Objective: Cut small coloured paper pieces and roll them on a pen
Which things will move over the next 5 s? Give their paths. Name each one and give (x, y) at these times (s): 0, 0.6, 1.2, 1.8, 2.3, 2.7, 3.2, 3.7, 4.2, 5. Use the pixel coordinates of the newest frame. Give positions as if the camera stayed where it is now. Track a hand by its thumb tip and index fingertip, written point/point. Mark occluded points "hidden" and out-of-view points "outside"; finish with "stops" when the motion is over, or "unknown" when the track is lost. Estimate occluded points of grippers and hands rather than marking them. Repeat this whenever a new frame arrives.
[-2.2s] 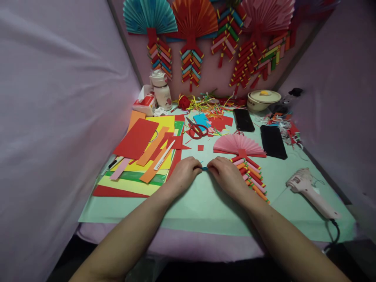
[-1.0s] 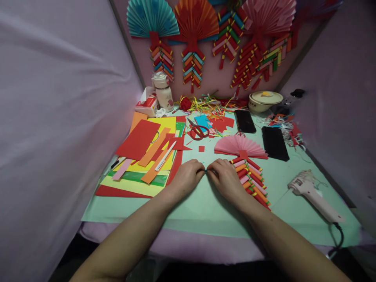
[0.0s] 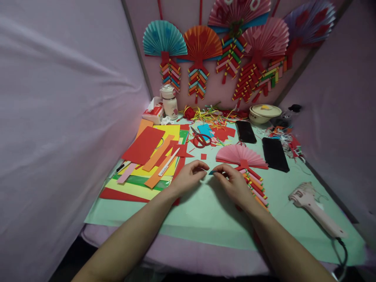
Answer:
small blue paper square: (211, 172) (209, 176) (209, 178) (208, 179) (206, 179) (206, 176) stops
left hand: (208, 175)/(209, 171) (204, 177)/(208, 177) (205, 179)/(208, 178) (207, 183)/(209, 177) (206, 184)/(207, 176) (203, 180)/(207, 178) stops
right hand: (215, 173)/(213, 175) (214, 177)/(211, 175) (211, 178)/(211, 181) (210, 180)/(210, 181) (211, 179)/(209, 181) stops

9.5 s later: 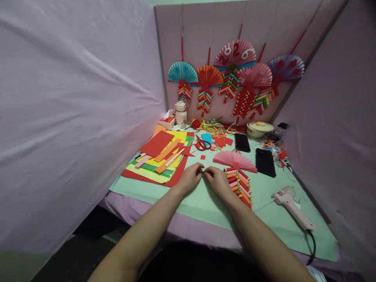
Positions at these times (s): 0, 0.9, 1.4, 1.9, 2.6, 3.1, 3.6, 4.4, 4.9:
left hand: (201, 174)/(205, 169) (203, 170)/(200, 163) (205, 168)/(202, 166) (202, 166)/(200, 168) (206, 168)/(204, 168) (204, 167)/(206, 165) (203, 167)/(201, 167) (206, 169)/(203, 169) (207, 169)/(204, 170)

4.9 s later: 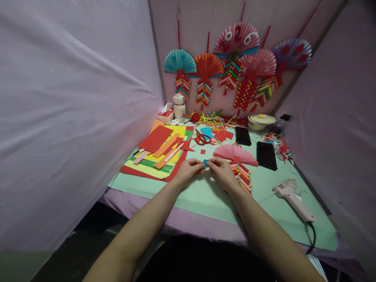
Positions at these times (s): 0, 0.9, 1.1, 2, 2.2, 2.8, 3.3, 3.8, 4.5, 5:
left hand: (207, 164)/(204, 165) (206, 163)/(205, 165) (204, 161)/(202, 163) (205, 160)/(203, 162) (206, 161)/(204, 162) (201, 169)/(204, 159) stops
right hand: (206, 162)/(207, 165) (208, 161)/(209, 162) (212, 159)/(213, 159) (208, 163)/(211, 166) (208, 163)/(211, 166) (206, 168)/(204, 169) (205, 171)/(200, 167) (210, 169)/(208, 166) (209, 167)/(206, 167) (208, 167)/(205, 163)

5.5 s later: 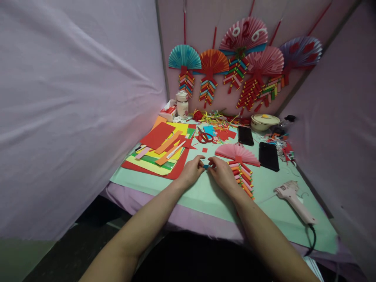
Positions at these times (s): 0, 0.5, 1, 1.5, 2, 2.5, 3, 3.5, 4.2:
small blue paper square: (206, 167) (206, 166) (210, 158) (207, 160) (209, 159) (208, 164) (208, 159) (210, 163) (198, 157)
left hand: (204, 169)/(206, 159) (204, 169)/(206, 159) (205, 165)/(202, 156) (207, 164)/(204, 158) (201, 167)/(204, 165) (207, 160)/(206, 160) (208, 160)/(206, 163) (209, 162)/(207, 165) (201, 157)/(197, 158)
right hand: (210, 167)/(207, 161) (209, 164)/(208, 165) (212, 159)/(213, 161) (209, 162)/(210, 164) (212, 160)/(213, 162) (211, 165)/(212, 166) (212, 157)/(216, 154) (212, 159)/(216, 156) (205, 139)/(206, 141)

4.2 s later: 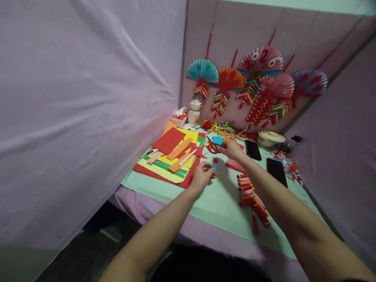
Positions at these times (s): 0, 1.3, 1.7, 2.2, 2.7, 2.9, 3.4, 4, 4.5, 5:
small blue paper square: (214, 167) (206, 158) (209, 159) (210, 160) stops
red-handled scissors: (213, 146) (214, 180) (216, 181) (218, 182) (219, 183) (220, 182) (220, 182) (220, 183) (220, 183) (225, 180)
left hand: (218, 167)/(213, 168) (205, 155)/(202, 158) (208, 156)/(205, 159) stops
right hand: (220, 150)/(220, 152) (210, 188)/(215, 179) (213, 186)/(217, 178) (214, 186)/(217, 180) (214, 186)/(217, 182) (215, 186)/(217, 181) (215, 186)/(218, 183) (215, 187)/(218, 184) (215, 186)/(218, 186) (218, 183)/(221, 185)

